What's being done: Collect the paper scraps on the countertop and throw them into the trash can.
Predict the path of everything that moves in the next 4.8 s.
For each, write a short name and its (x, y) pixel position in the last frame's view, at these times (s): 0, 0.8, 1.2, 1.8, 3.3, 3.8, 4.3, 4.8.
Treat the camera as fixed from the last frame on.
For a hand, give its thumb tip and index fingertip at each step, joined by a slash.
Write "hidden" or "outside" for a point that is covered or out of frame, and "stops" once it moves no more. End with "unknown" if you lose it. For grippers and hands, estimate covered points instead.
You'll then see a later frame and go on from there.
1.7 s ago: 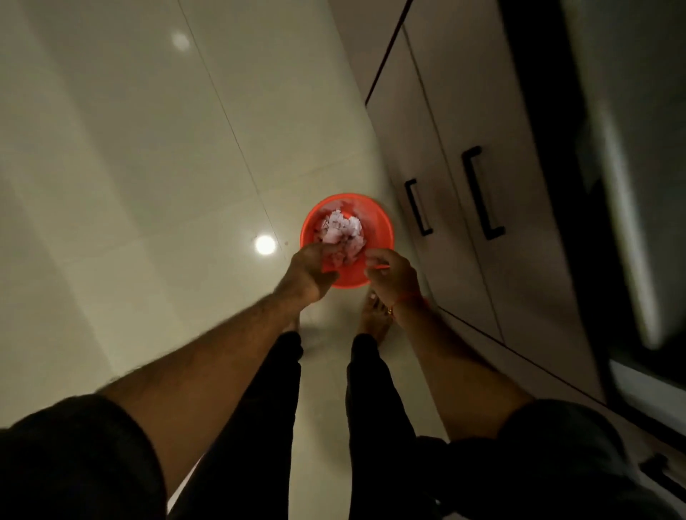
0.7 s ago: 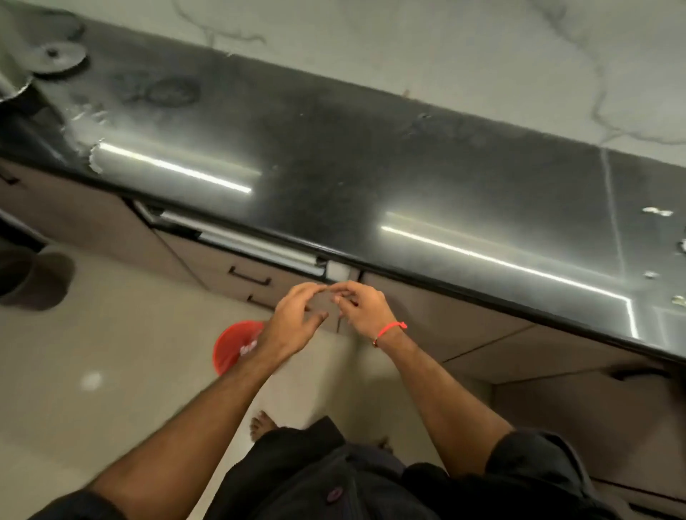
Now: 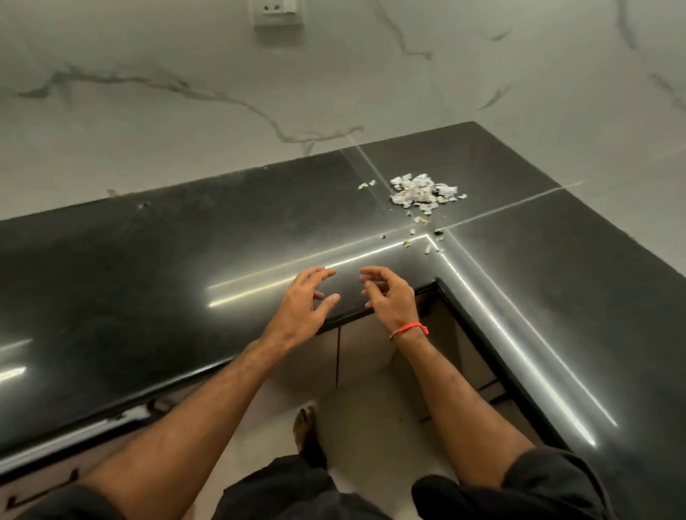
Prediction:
large bunch of paper scraps: (422, 193) (422, 193) (422, 193) (419, 192) (412, 204) (411, 209) (400, 190) (346, 204)
left hand: (340, 295)/(337, 268) (387, 254)/(376, 234) (411, 249)/(398, 227) (404, 200)/(396, 182) (399, 217)/(391, 182) (409, 214)/(407, 194) (401, 195)/(397, 185) (352, 211)/(342, 200)
right hand: (371, 285)/(364, 271) (430, 267)/(460, 248) (429, 250)/(436, 230) (455, 195)/(456, 188) (425, 220)/(432, 186) (410, 215)/(408, 196) (400, 197)/(398, 178) (348, 214)/(337, 194)

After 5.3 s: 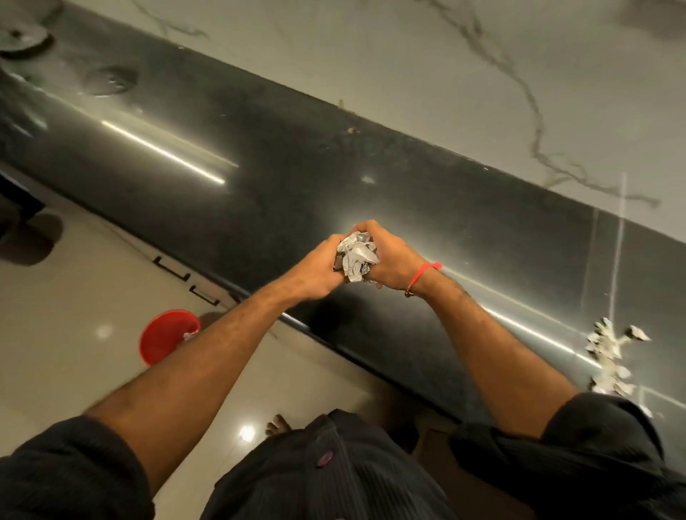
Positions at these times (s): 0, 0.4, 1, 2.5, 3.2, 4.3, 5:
large bunch of paper scraps: (356, 255) (181, 260) (54, 301) hidden hidden hidden hidden
left hand: (355, 273)/(357, 246) (182, 282)/(177, 256) (52, 303)/(51, 298) (81, 341)/(66, 307) (184, 349)/(185, 271) (510, 376)/(560, 329) (597, 315)/(638, 304)
right hand: (355, 274)/(354, 238) (180, 280)/(172, 245) (75, 308)/(47, 293) (94, 319)/(85, 311) (212, 318)/(206, 289) (569, 407)/(622, 409) (589, 369)/(611, 363)

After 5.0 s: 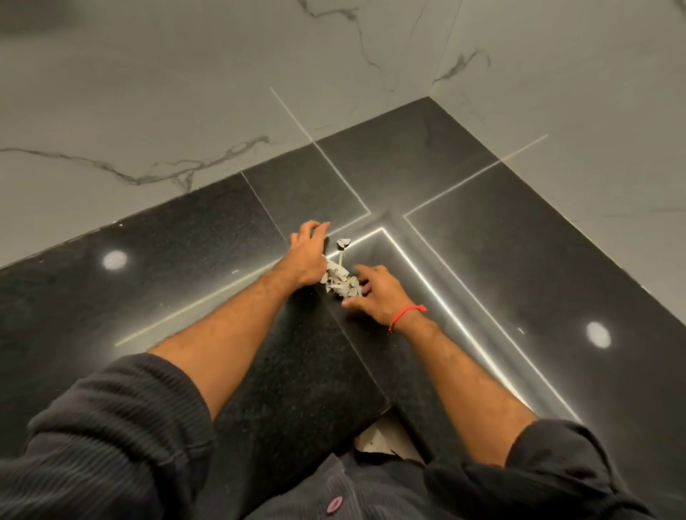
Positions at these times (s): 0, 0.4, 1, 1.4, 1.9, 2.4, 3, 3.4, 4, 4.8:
small bunch of paper scraps: (342, 281) (344, 286) (349, 292) (344, 296) (265, 302) outside outside outside outside outside
left hand: (314, 261)/(326, 224) (326, 266)/(349, 257) (347, 313)/(347, 278) (337, 302)/(344, 292) (258, 315)/(262, 304) outside outside outside outside outside
right hand: (345, 305)/(353, 279) (357, 267)/(343, 258) (348, 315)/(348, 273) (350, 299)/(342, 291) (271, 310)/(263, 304) outside outside outside outside outside

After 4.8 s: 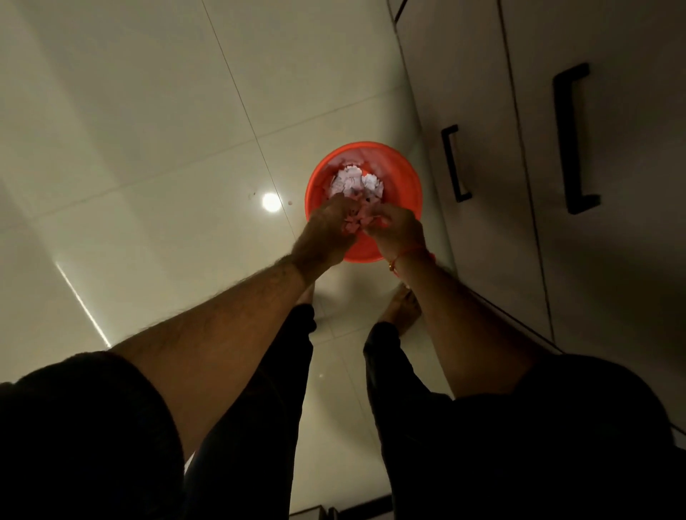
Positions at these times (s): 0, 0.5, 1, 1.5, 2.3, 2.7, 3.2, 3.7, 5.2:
left hand: (351, 231)/(355, 211) (370, 292)/(379, 252) outside unknown
right hand: (368, 225)/(364, 217) (439, 276)/(420, 266) outside unknown

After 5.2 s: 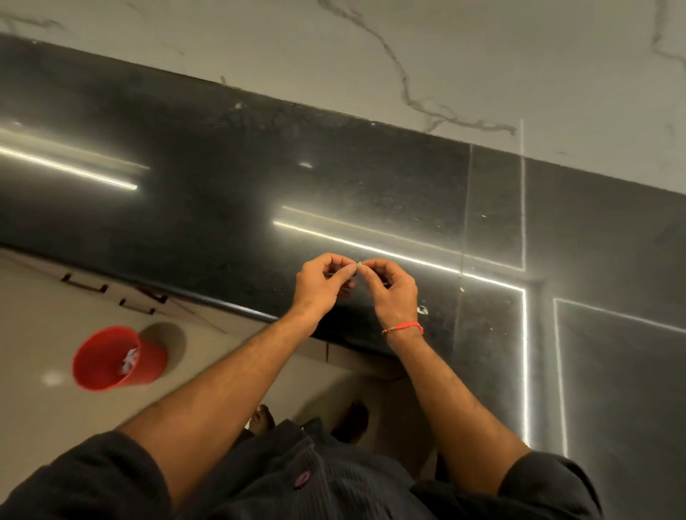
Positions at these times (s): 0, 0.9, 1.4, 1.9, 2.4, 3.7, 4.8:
white paper scrap: (357, 267) outside outside hidden hidden hidden hidden
left hand: (350, 268)/(351, 267) outside outside (38, 376)/(52, 374) outside/(2, 374) (255, 318)/(271, 329) (356, 352)/(384, 362)
right hand: (363, 269)/(362, 268) outside outside (85, 349)/(87, 350) (33, 355)/(19, 355) (337, 331)/(328, 322) (447, 287)/(438, 272)

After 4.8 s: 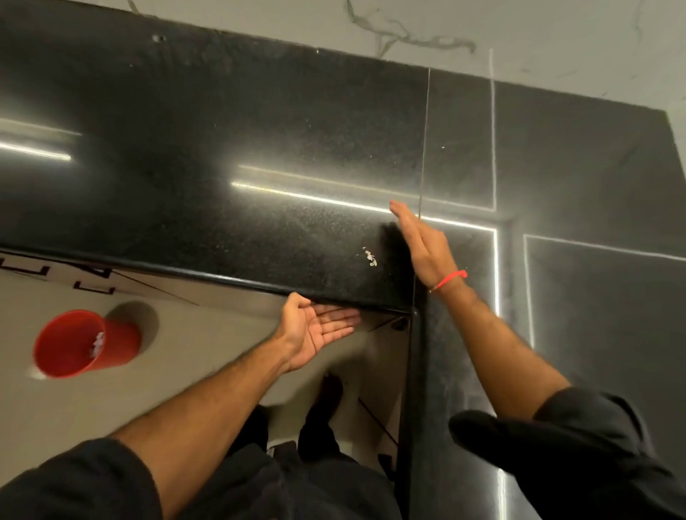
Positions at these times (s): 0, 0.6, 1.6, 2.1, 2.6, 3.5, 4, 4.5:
tiny paper crumbs: (370, 257) hidden (337, 320) (336, 317) (338, 317) (321, 316) (312, 315) (359, 331)
left hand: (316, 303)/(348, 311) (331, 304)/(367, 313) (334, 301)/(367, 307) (334, 301)/(370, 309) (333, 299)/(369, 307) (327, 307)/(355, 308) (308, 302)/(337, 300) (357, 317)/(389, 323)
right hand: (404, 224)/(396, 210) (365, 281)/(347, 270) (357, 308)/(344, 289) (425, 162)/(436, 137) (373, 242)/(376, 213) (337, 324)/(325, 303) (319, 306)/(306, 292) (421, 290)/(435, 262)

